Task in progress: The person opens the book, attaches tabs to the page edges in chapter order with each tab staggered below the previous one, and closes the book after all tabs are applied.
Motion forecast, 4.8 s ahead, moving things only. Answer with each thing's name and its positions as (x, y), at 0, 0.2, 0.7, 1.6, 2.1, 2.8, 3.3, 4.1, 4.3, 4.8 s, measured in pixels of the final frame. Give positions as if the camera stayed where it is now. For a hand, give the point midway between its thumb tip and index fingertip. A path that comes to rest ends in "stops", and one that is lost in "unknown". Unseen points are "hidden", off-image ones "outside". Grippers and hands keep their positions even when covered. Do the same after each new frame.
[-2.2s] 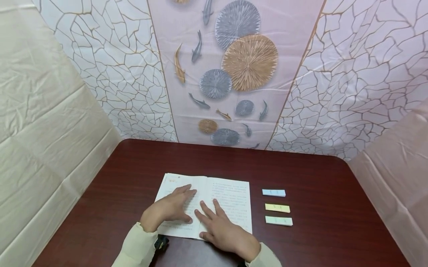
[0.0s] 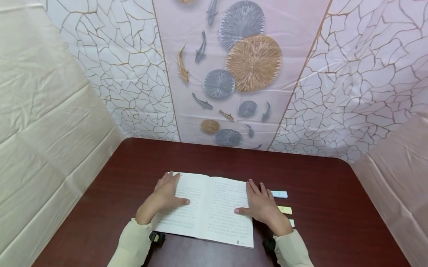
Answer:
blue sticky tab pad: (278, 194) (278, 194) (278, 194) (278, 194) (278, 194) (278, 194) (258, 191) (224, 209) stops
left hand: (189, 187) (182, 185) (182, 187) (229, 217) (229, 217) unknown

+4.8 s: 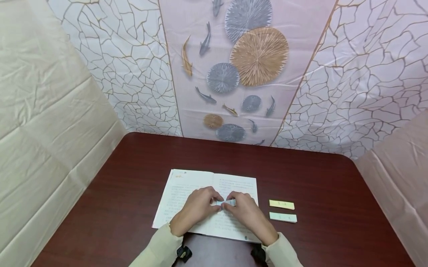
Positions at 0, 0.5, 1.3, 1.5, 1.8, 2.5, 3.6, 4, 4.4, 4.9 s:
single blue sticky tab: (229, 202) (231, 201) (252, 188) (258, 187) (261, 187) (261, 189) (254, 189) (254, 188) (257, 189) (262, 191)
right hand: (229, 203) (229, 202) (252, 187) (258, 185) (261, 187) (262, 189) (261, 186) (262, 185) (245, 191) (232, 204)

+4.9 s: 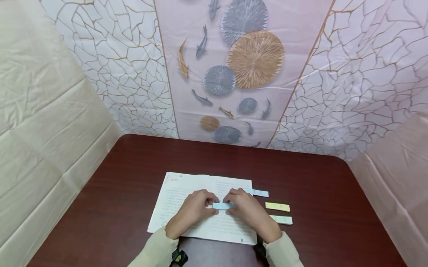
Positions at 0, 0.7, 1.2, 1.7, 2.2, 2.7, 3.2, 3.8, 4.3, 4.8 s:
blue sticky tab pad: (224, 206) (273, 190) (278, 192) (280, 192) stops
single blue sticky tab: (258, 193) (258, 193) (258, 193) (258, 193) (258, 193) (258, 193) (185, 159) (160, 173) (160, 182) (160, 182)
left hand: (222, 207) (224, 208) (230, 215) (230, 217) (242, 221) (237, 214) (201, 200) (177, 209) (190, 206) (205, 209)
right hand: (229, 207) (276, 191) (282, 192) (284, 190) (259, 196) (260, 207) (215, 215) (202, 224) (201, 224) (211, 219)

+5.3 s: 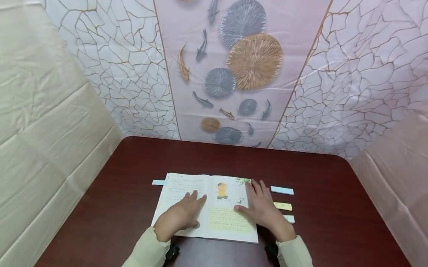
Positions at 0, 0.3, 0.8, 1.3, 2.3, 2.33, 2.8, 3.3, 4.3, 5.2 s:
right hand: (245, 193) (247, 191) (246, 191) (248, 191) (235, 179) (233, 182) (214, 202) (213, 208) (216, 212) (216, 213)

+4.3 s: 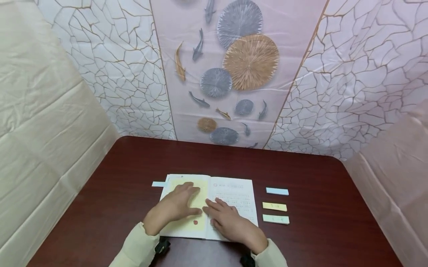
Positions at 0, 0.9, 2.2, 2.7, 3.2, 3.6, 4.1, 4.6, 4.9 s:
left hand: (203, 198) (207, 205) (207, 205) (207, 205) (207, 205) (207, 205) (212, 208) (201, 188) (180, 171)
right hand: (211, 213) (212, 214) (250, 192) (249, 194) (249, 191) (246, 181) (223, 196) (210, 202) (205, 208)

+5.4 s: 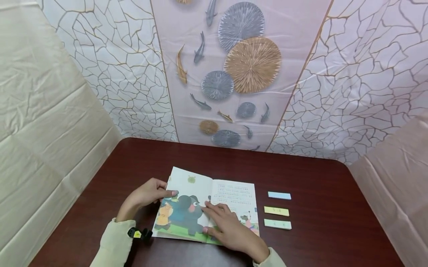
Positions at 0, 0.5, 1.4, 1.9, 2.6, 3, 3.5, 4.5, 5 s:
left hand: (177, 195) (175, 195) (199, 200) (209, 205) (210, 207) unknown
right hand: (206, 216) (207, 219) (207, 220) (217, 211) (250, 192) (249, 194) (247, 194) (213, 206) (207, 217)

